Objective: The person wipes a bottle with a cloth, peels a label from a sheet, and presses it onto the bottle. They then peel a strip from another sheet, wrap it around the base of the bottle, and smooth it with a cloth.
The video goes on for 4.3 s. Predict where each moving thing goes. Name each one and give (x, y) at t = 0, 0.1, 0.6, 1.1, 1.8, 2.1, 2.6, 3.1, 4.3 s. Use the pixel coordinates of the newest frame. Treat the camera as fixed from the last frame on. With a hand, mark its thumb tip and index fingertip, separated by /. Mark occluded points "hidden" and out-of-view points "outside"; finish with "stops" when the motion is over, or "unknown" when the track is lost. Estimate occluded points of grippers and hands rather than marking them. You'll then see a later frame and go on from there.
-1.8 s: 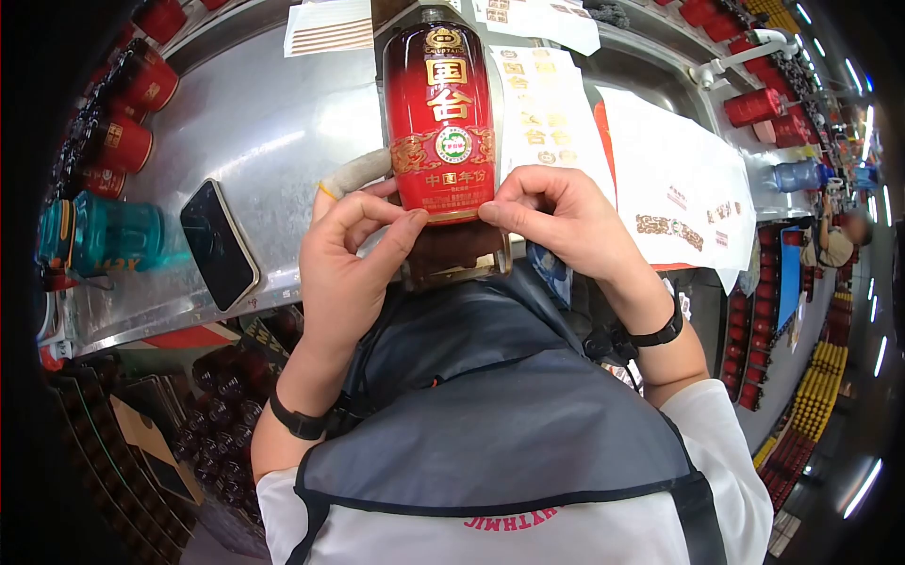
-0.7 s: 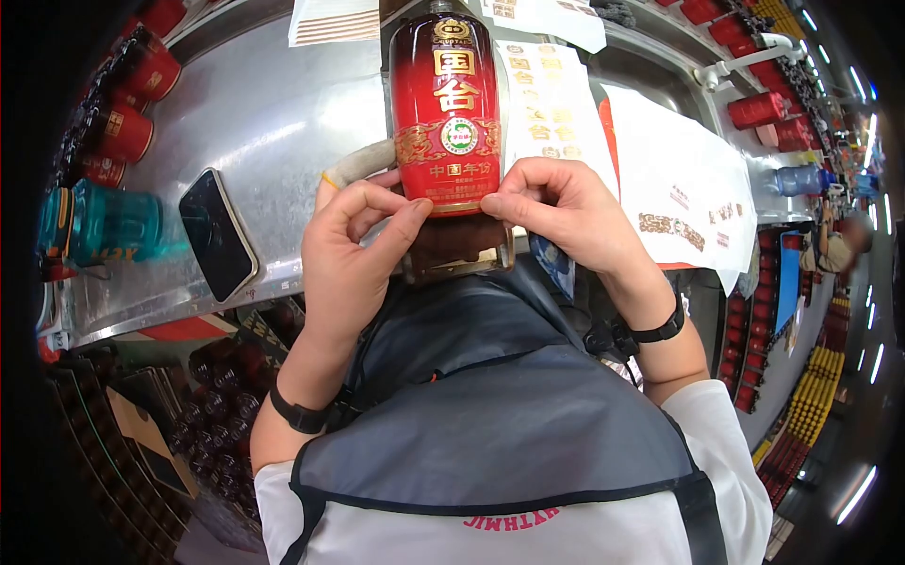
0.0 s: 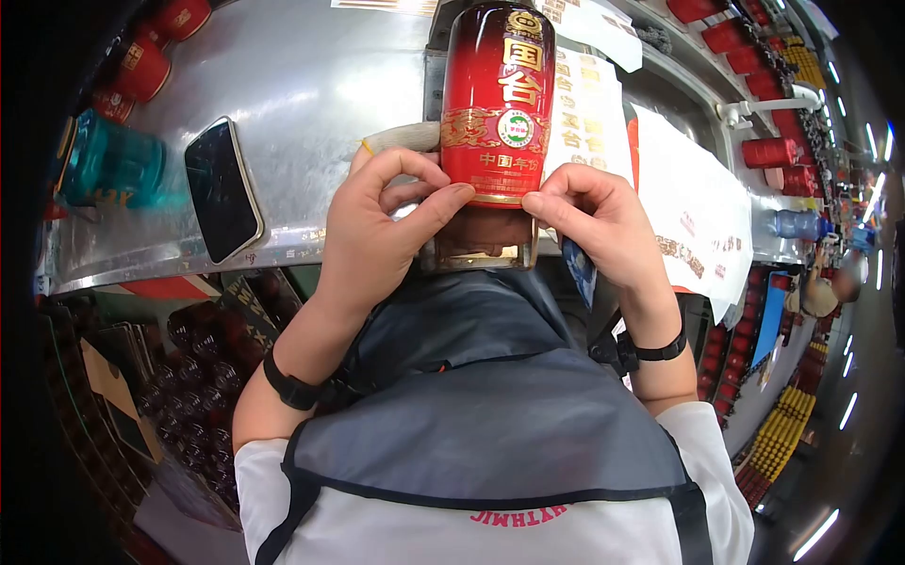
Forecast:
thin gold decal strip: (498, 199) (495, 199) (495, 199) (507, 201) (516, 200) (516, 200) (505, 199) (484, 196) (500, 202)
left hand: (460, 193)/(449, 187) (453, 191)/(444, 178) (481, 215)/(438, 110) (482, 222)/(438, 111) (482, 197)/(436, 106) (473, 195)/(440, 106) (498, 276)/(516, 252) (489, 270)/(501, 236) (463, 189)/(432, 111)
right hand: (526, 203)/(536, 215) (525, 201)/(538, 215) (531, 200)/(545, 216) (539, 199)/(546, 206) (538, 199)/(543, 207) (536, 199)/(542, 207) (542, 194)/(541, 203) (536, 198)/(539, 207) (532, 201)/(536, 207)

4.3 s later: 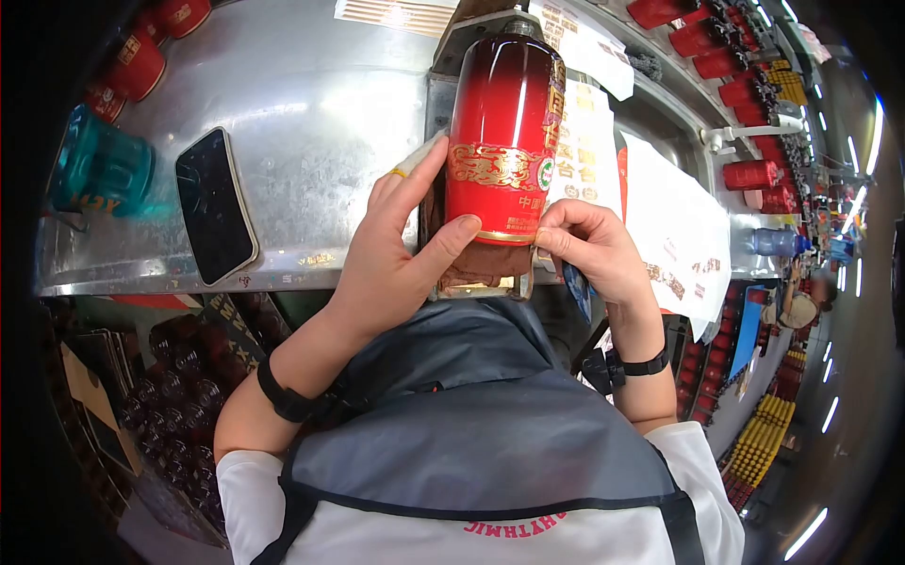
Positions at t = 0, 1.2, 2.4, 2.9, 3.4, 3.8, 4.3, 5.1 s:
blue plastic scraper card: (578, 290) (579, 292) (574, 295) (580, 300) (597, 312) (589, 303) (582, 298) (576, 293)
left hand: (473, 225)/(443, 143) (433, 284)/(457, 250) (465, 282)/(494, 249) (495, 236)/(539, 152) (498, 240)/(495, 138) (490, 237)/(472, 136) (477, 230)/(461, 139) (465, 275)/(504, 256)
right hand: (534, 235)/(536, 240) (535, 236)/(538, 245) (532, 240)/(537, 247) (539, 245)/(546, 244) (557, 252)/(563, 255) (551, 244)/(556, 250) (543, 238)/(549, 242) (538, 237)/(542, 239)

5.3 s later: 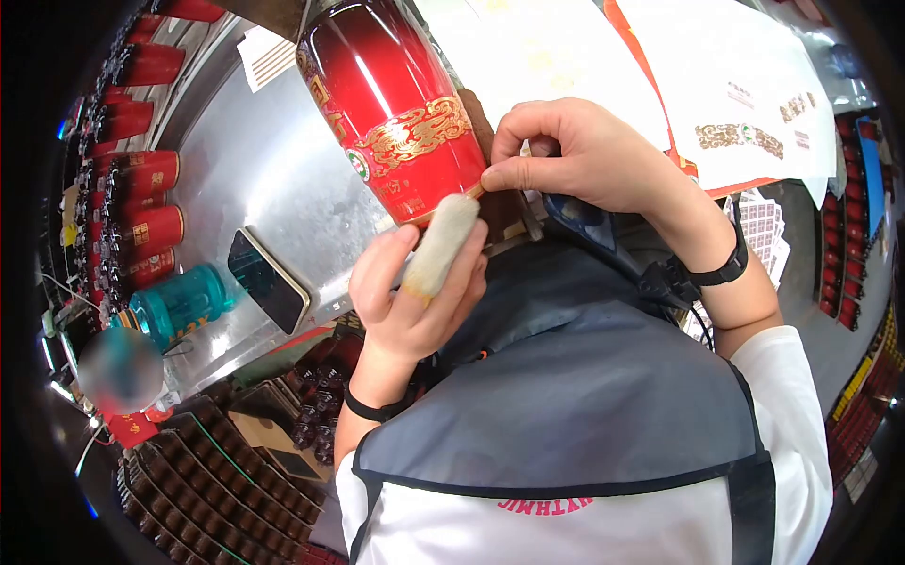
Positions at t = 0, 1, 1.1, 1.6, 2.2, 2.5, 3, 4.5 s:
thin gold decal strip: (424, 218) (450, 204) (453, 203) (451, 206) (446, 209) (452, 205) (467, 196) (446, 209)
left hand: (464, 256)/(470, 231) (472, 211)/(465, 160) (457, 193)/(408, 118) (442, 198)/(350, 133) (435, 212)/(352, 159) (440, 263)/(429, 234) (452, 259)/(471, 234) (441, 205)/(365, 152)

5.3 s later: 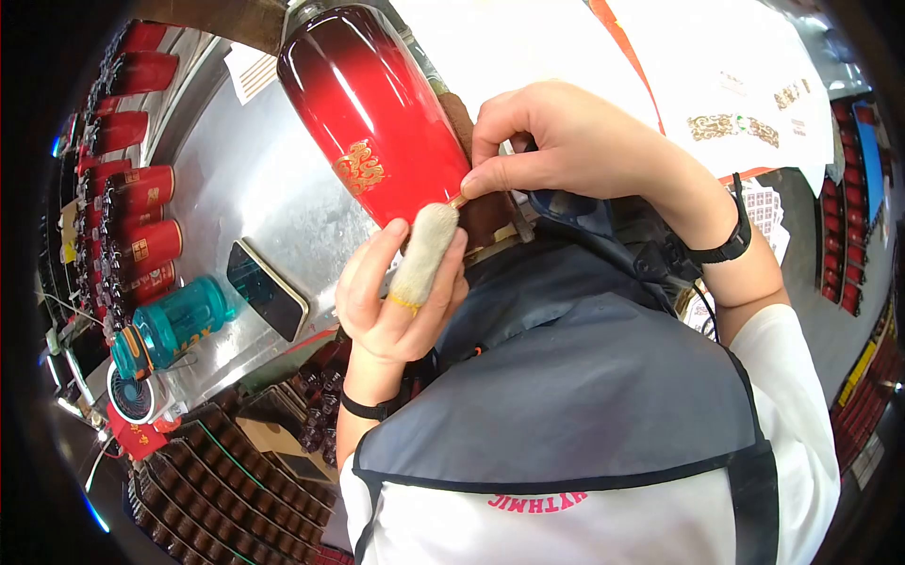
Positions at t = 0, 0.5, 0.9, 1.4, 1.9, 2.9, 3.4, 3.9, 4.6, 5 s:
thin gold decal strip: (457, 202) (440, 213) (444, 213) (435, 217) stops
blue plastic scraper card: (571, 213) (606, 211) (614, 221) (591, 217) (584, 221) (574, 220) (568, 220) (565, 220) (588, 224) (576, 220)
left hand: (442, 256)/(450, 235) (433, 203)/(334, 144) (433, 205)/(332, 148) (434, 209)/(329, 161) (427, 211)/(331, 163) (400, 208)/(341, 161) (416, 273)/(376, 223) (440, 267)/(441, 235) (432, 201)/(360, 144) (426, 208)/(338, 161)
right hand: (478, 191)/(498, 179) (497, 206)/(514, 194) (509, 196)/(523, 188) (491, 190)/(506, 187) (482, 197)/(498, 192) (475, 194)/(496, 186) (466, 197)/(502, 189) (468, 197)/(497, 191) (486, 194)/(508, 190) (480, 189)/(497, 186)

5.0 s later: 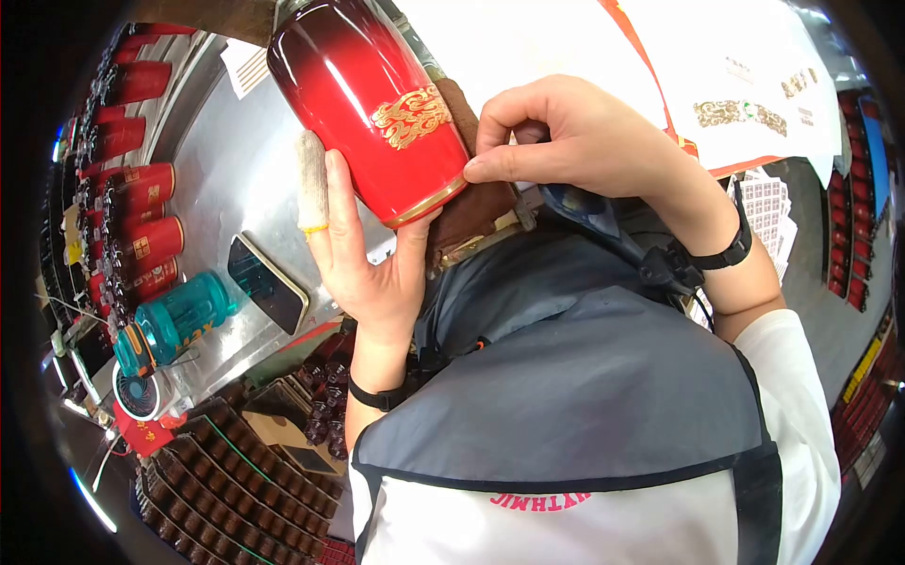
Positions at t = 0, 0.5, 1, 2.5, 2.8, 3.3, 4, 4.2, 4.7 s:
blue plastic scraper card: (578, 206) (572, 204) (580, 210) (520, 137) (513, 162) (518, 167) (519, 161) (515, 167) (520, 161)
left hand: (423, 196)/(330, 150) (477, 232)/(468, 203) (436, 191)/(331, 143) (430, 247)/(380, 210) (458, 240)/(422, 199) unknown
right hand: (478, 174)/(496, 172) (473, 174)/(494, 170) (481, 175)/(498, 165) (509, 126)/(488, 92) (501, 161)/(483, 118) (503, 161)/(484, 120) (510, 152)/(493, 117) (502, 162)/(488, 120) (507, 154)/(494, 118)

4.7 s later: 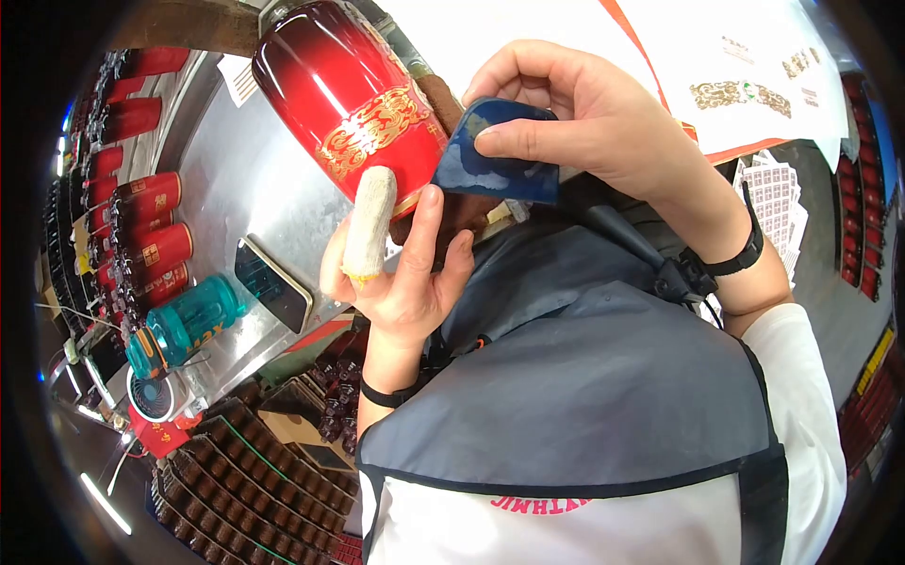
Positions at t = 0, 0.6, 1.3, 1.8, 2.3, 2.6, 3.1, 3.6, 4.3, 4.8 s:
left hand: (464, 234)/(429, 189) (469, 230)/(431, 187) (447, 230)/(416, 195) (454, 232)/(425, 196) (442, 234)/(397, 197) (441, 238)/(397, 202) (443, 246)/(434, 216) (437, 237)/(398, 208) (448, 235)/(409, 203) (454, 230)/(426, 196)
right hand: (484, 146)/(471, 111) (482, 143)/(469, 108) (483, 143)/(470, 109) (479, 149)/(466, 114) (478, 148)/(466, 113) (480, 149)/(467, 114) (486, 133)/(475, 106) (493, 130)/(483, 103) stops

